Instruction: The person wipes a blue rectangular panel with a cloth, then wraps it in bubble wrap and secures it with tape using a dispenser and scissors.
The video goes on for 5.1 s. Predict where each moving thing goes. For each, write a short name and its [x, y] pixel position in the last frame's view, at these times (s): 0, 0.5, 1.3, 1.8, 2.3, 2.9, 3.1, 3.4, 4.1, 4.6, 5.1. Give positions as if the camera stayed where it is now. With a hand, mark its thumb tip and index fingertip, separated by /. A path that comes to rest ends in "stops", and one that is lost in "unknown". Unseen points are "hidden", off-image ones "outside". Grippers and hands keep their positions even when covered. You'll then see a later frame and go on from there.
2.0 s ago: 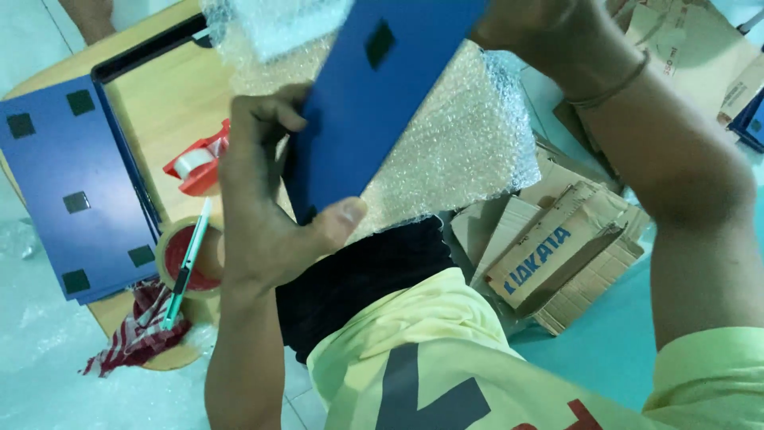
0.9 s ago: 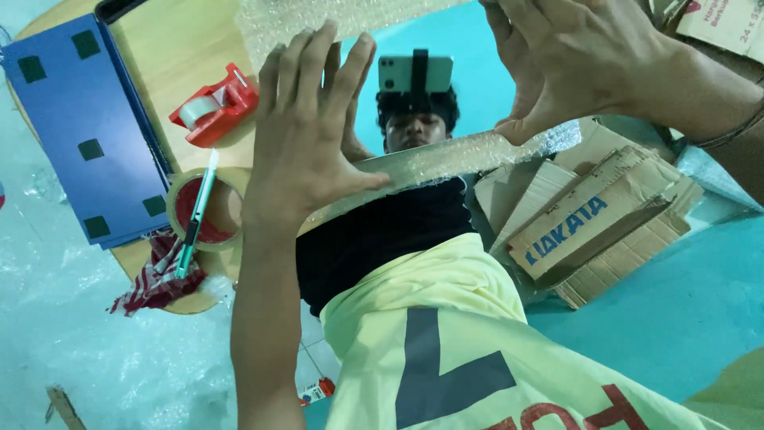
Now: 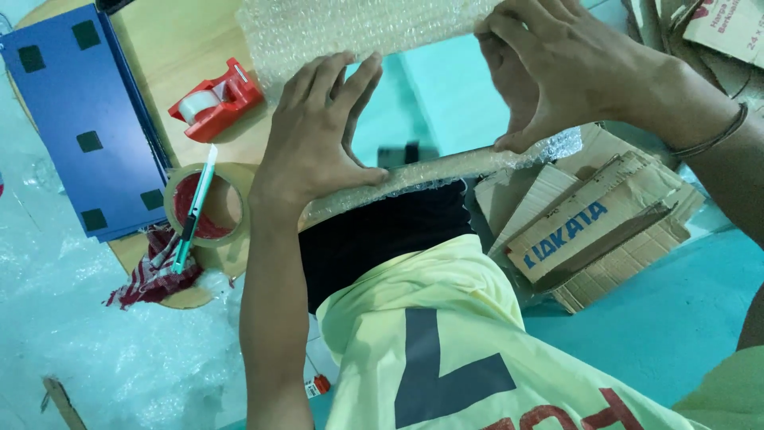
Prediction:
rectangular mirror panel with blue back: [436, 102] [439, 101] [425, 113] stops
red and white striped cloth: [155, 274] [155, 274] [155, 274] [169, 258] [95, 299] [389, 108] [397, 131] [396, 135] [352, 121] [351, 129] [345, 129]
left hand: [380, 170]/[376, 56] [373, 176]/[368, 70] [354, 195]/[305, 116] [174, 284]/[145, 257] [117, 315]/[81, 313] [404, 139]/[421, 115] [411, 160]/[429, 139] [410, 164]/[429, 144] [373, 147]/[386, 122] [396, 162]/[384, 138] [389, 154]/[363, 126]
right hand: [511, 152]/[486, 24] [514, 146]/[485, 22] [519, 123]/outside [581, 106]/[602, 58] [543, 120]/[548, 92] [531, 113]/[548, 90] [533, 113]/[545, 106] [528, 120]/[541, 119] [528, 129]/[547, 124] [532, 128]/[545, 116] [533, 128]/[551, 124]

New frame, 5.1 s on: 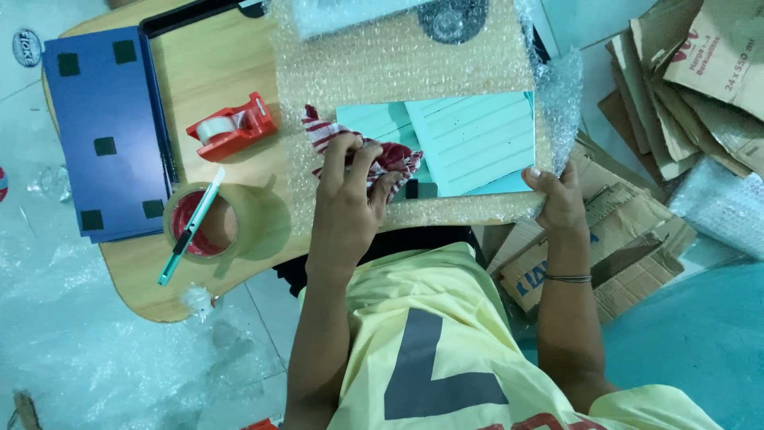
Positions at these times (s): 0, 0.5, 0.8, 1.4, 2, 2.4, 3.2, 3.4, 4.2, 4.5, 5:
red and white striped cloth: [364, 153] [362, 167] [372, 158] [489, 122] [521, 92] [512, 95] [416, 147] [374, 149] [508, 128] [470, 115] [351, 140]
left hand: [404, 174]/[383, 149] [406, 187]/[383, 168] [410, 176]/[398, 163] [519, 166]/[510, 135] [527, 145]/[542, 99] [520, 142]/[535, 104] [418, 197]/[439, 168] [378, 198]/[399, 170] [504, 179]/[530, 144] [486, 157]/[500, 123] [377, 179]/[381, 140]
right hand: [531, 165]/[548, 163] [522, 169]/[534, 158] [527, 168]/[536, 162] [529, 166]/[534, 161] [549, 171]/[530, 150] [535, 184]/[530, 146] [538, 181]/[531, 145] [540, 179]/[535, 141] [546, 171]/[546, 139] [543, 179]/[540, 141] [543, 177]/[536, 141]

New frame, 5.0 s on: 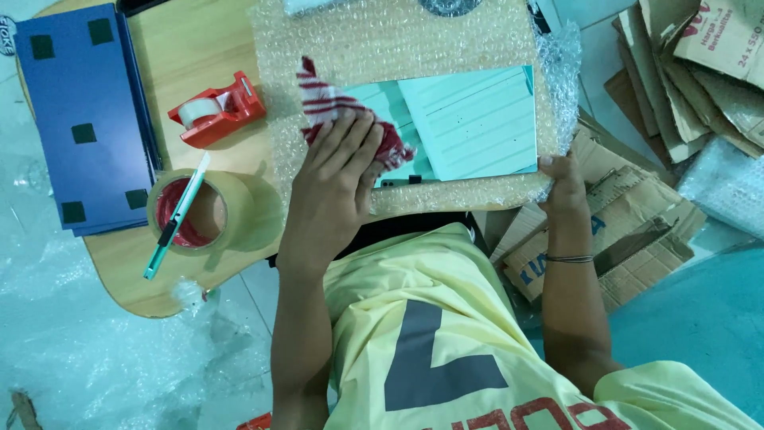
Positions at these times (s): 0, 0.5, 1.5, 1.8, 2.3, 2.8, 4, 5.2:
red and white striped cloth: [350, 124] [390, 127] [513, 105] [454, 116] [346, 103] [474, 87] [463, 81] [414, 132]
left hand: [378, 166]/[381, 126] [419, 171]/[425, 129] [517, 157]/[537, 119] [464, 166]/[482, 132] [353, 149]/[375, 108] [490, 132]/[504, 96] [437, 120]/[480, 110] [429, 174]/[452, 146]

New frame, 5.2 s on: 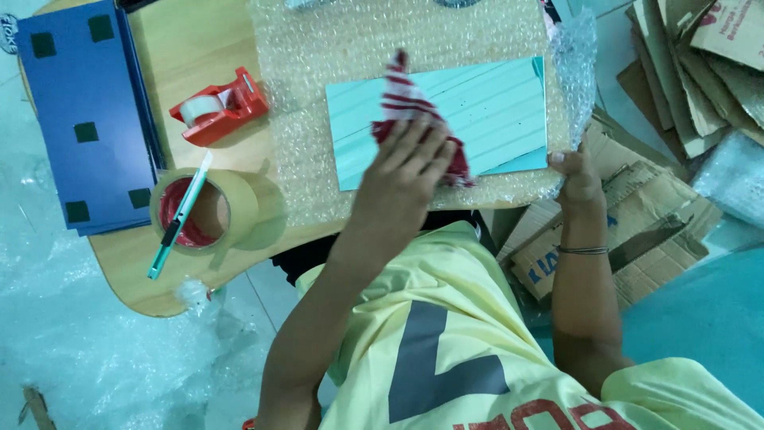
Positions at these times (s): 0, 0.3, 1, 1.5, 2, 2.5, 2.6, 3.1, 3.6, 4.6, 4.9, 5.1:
red and white striped cloth: [415, 128] [481, 111] [513, 62] [407, 81] [336, 110] [395, 134] [429, 134] [525, 119] [492, 67] [346, 140] [429, 120] [473, 110]
left hand: [431, 171]/[454, 142] [493, 157]/[518, 130] [515, 111]/[542, 67] [411, 127]/[438, 84] [352, 156]/[367, 115] [405, 187]/[429, 151] [432, 183]/[459, 150] [531, 162]/[548, 145] [489, 108]/[516, 75] [361, 189]/[382, 155] [443, 165]/[462, 140] [488, 158]/[506, 126]

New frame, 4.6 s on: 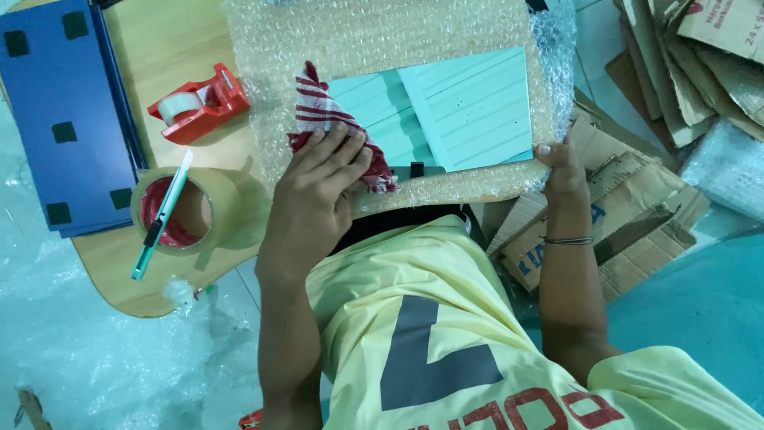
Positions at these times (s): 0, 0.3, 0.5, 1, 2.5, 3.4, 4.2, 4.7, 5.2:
red and white striped cloth: [335, 135] [421, 115] [466, 105] [498, 77] [369, 122] [498, 52] [352, 87] [336, 125] [433, 112]
left hand: [351, 185]/[373, 151] [435, 161]/[454, 136] [481, 154]/[499, 121] [480, 120]/[520, 98] [401, 168]/[411, 142] [515, 95]/[531, 59] [376, 133]/[390, 96] [368, 168]/[375, 133] [460, 158]/[475, 122]

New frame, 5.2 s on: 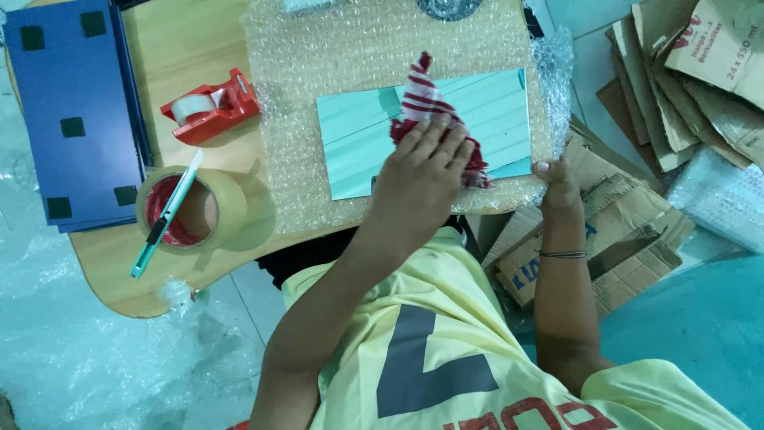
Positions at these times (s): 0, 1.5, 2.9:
red and white striped cloth: [434, 128] [421, 125] [466, 81]
left hand: [459, 171]/[474, 138] [432, 177]/[454, 140] [483, 122]/[499, 90]

